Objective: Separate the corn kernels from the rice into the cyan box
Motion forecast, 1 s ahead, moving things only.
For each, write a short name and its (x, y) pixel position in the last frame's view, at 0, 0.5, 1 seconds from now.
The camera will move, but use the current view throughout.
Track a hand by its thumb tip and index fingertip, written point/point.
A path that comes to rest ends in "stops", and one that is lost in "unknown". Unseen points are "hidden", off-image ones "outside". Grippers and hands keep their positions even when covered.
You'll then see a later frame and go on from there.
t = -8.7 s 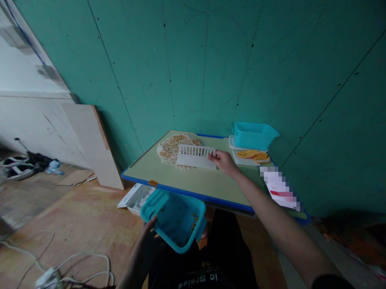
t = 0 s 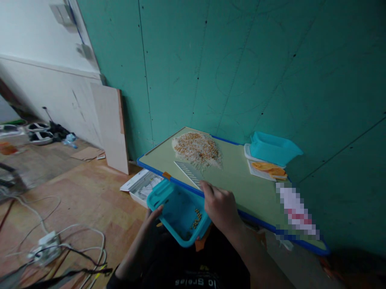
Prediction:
white slotted plastic scraper: (191, 175) (212, 177) (221, 171)
right hand: (209, 189)/(198, 184) (233, 194)/(221, 188) (237, 184)/(231, 183)

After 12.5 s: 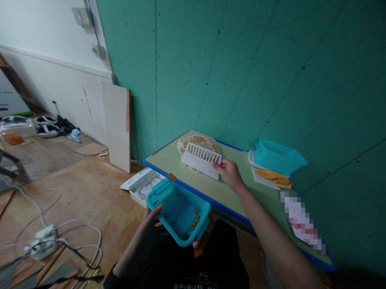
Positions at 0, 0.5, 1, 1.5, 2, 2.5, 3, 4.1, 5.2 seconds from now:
white slotted plastic scraper: (201, 160) (200, 161) (197, 164) (196, 166) (195, 168) (195, 169) (196, 169) (196, 169) (179, 181)
right hand: (208, 162)/(212, 166) (207, 162)/(209, 166) (205, 165)/(207, 167) (204, 167)/(208, 170) (203, 170)/(207, 171) (203, 171)/(207, 173) (204, 171)/(208, 173) (205, 173)/(205, 177) (196, 195)/(185, 189)

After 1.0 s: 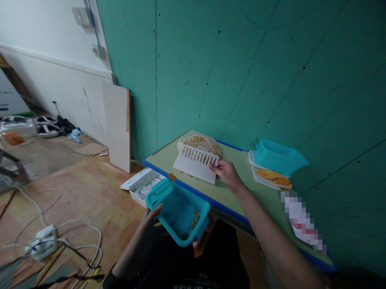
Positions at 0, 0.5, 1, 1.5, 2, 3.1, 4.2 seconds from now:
white slotted plastic scraper: (197, 164) (196, 166) (195, 168) (195, 169) (196, 169) (196, 169) (179, 181)
right hand: (205, 165)/(207, 167) (204, 167)/(208, 170) (203, 170)/(207, 171) (203, 171)/(207, 173) (205, 171)/(208, 173) (205, 173)/(205, 177) (196, 195)/(185, 188)

